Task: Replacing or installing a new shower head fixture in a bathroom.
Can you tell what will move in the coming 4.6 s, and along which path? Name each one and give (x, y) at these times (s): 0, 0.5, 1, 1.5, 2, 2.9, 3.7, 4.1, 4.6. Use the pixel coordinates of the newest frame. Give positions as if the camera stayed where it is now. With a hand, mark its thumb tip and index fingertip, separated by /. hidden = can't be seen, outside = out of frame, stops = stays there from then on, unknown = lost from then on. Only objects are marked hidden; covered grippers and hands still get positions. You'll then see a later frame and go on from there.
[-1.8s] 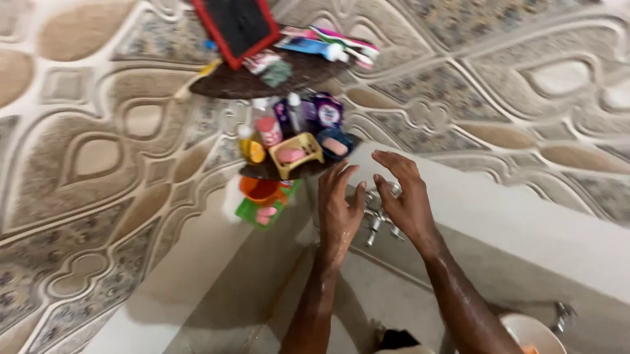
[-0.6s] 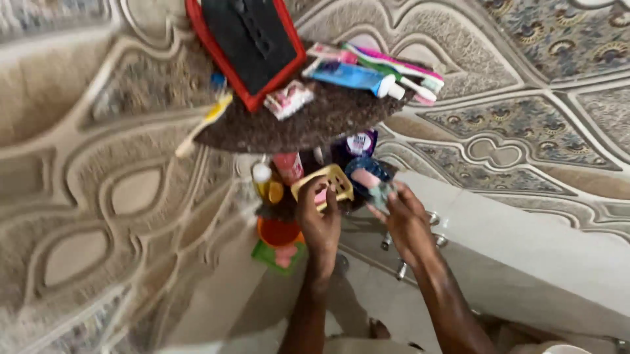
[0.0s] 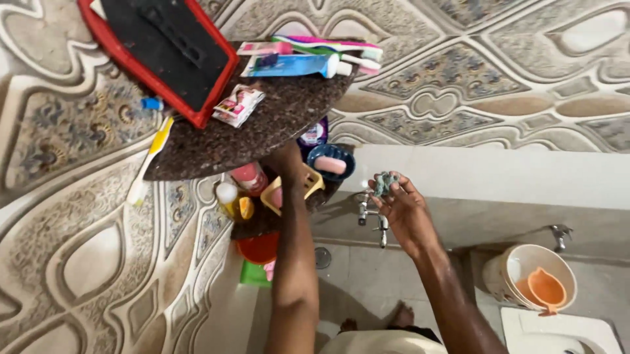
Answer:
small green scrub pad: (385, 183) (404, 195) (489, 227) (509, 238) (424, 219) (405, 190) (444, 200) (513, 222) (588, 259)
small bottle with white cap: (287, 150) (313, 149) (477, 240) (521, 253) (416, 218) hidden hidden (465, 253) (465, 253)
left hand: (284, 128)/(272, 123) (317, 152)/(304, 141) (476, 243)/(480, 221) (507, 250)/(510, 234) (392, 202)/(373, 182) (269, 121)/(265, 119) (278, 129)/(252, 111) (508, 216)/(501, 203) (588, 248)/(584, 253)
right hand: (394, 185)/(389, 176) (415, 195)/(411, 188) (499, 232)/(495, 222) (515, 247)/(509, 238) (434, 216)/(420, 213) (407, 192)/(401, 186) (460, 199)/(445, 192) (518, 228)/(513, 215) (600, 255)/(583, 250)

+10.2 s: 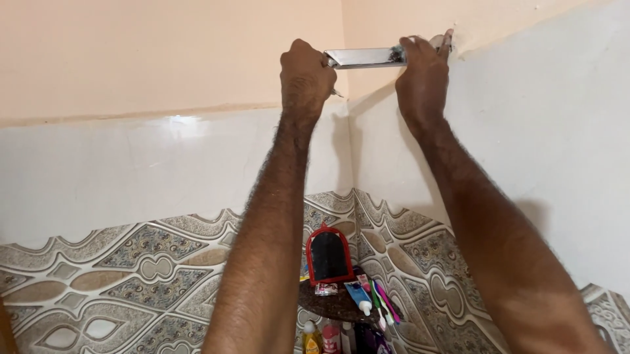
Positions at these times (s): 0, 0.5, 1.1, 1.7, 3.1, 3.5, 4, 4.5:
small green scrub pad: (399, 53) (339, 52) (360, 62) (355, 66) (378, 49) (364, 55) (355, 58) (350, 51)
left hand: (329, 67)/(323, 70) (328, 65)/(322, 69) (333, 65)/(323, 62) (345, 61)/(333, 63) (337, 58)/(329, 59) (339, 59)/(327, 62) (343, 58)/(327, 54) (343, 54)/(327, 50)
right hand: (414, 57)/(404, 38) (350, 41)/(337, 47) (359, 36)/(370, 57) (347, 33)/(364, 61) (370, 57)/(370, 35) (362, 68)/(359, 30) (356, 58)/(348, 37) (344, 55)/(341, 40)

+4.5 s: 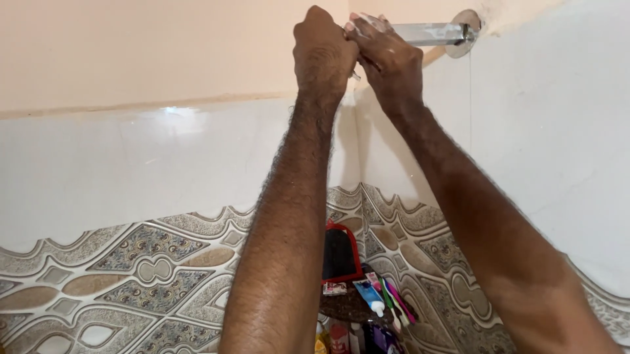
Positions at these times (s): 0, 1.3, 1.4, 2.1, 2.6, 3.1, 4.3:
small green scrub pad: (357, 41) (364, 38) (366, 37) (373, 43) (379, 39) (396, 37) (404, 38)
right hand: (351, 46)/(349, 28) (372, 40)/(356, 18) (365, 38)/(355, 16) (362, 48)/(368, 16) (368, 49)/(373, 17) (389, 46)/(387, 21) (387, 56)/(390, 34)

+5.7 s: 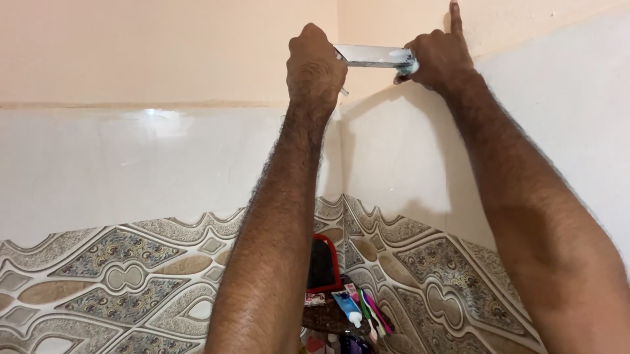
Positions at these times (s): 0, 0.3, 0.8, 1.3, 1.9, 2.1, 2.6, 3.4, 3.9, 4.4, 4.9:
small green scrub pad: (408, 66) (363, 63) (393, 67) (338, 52) (413, 75) (407, 89) (393, 72) (417, 84) (405, 91) (405, 75) (406, 74)
left hand: (339, 60)/(323, 54) (340, 58)/(324, 52) (337, 63)/(320, 55) (334, 62)/(324, 57) (336, 68)/(323, 61) (330, 70)/(319, 64) (322, 61)/(317, 57) (325, 67)/(315, 61) (325, 64)/(319, 63) (327, 64)/(323, 69) (325, 65)/(324, 71)
right hand: (398, 78)/(406, 62) (349, 80)/(360, 53) (394, 68)/(402, 64) (326, 51)/(336, 47) (431, 63)/(436, 35) (418, 81)/(426, 40) (394, 75)/(391, 47) (403, 74)/(406, 94) (404, 94)/(411, 79) (405, 79)/(415, 71) (408, 75)/(416, 69)

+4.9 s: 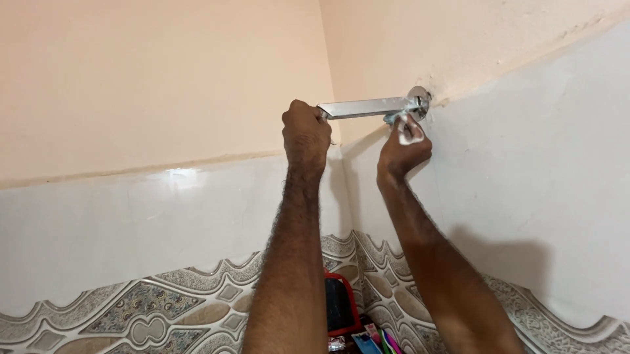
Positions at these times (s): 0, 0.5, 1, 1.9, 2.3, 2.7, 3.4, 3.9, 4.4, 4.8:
small green scrub pad: (397, 117) (390, 118) (361, 122) (364, 124) (379, 123) (396, 122) (407, 115) (436, 100) (411, 100) (416, 100)
right hand: (399, 118)/(406, 112) (402, 120)/(411, 117) (365, 124)/(375, 117) (369, 124)/(376, 127) (380, 122)/(385, 122) (400, 120)/(406, 116) (403, 121)/(412, 114) (426, 113)/(433, 96) (423, 114)/(413, 106) (419, 108)/(410, 100)

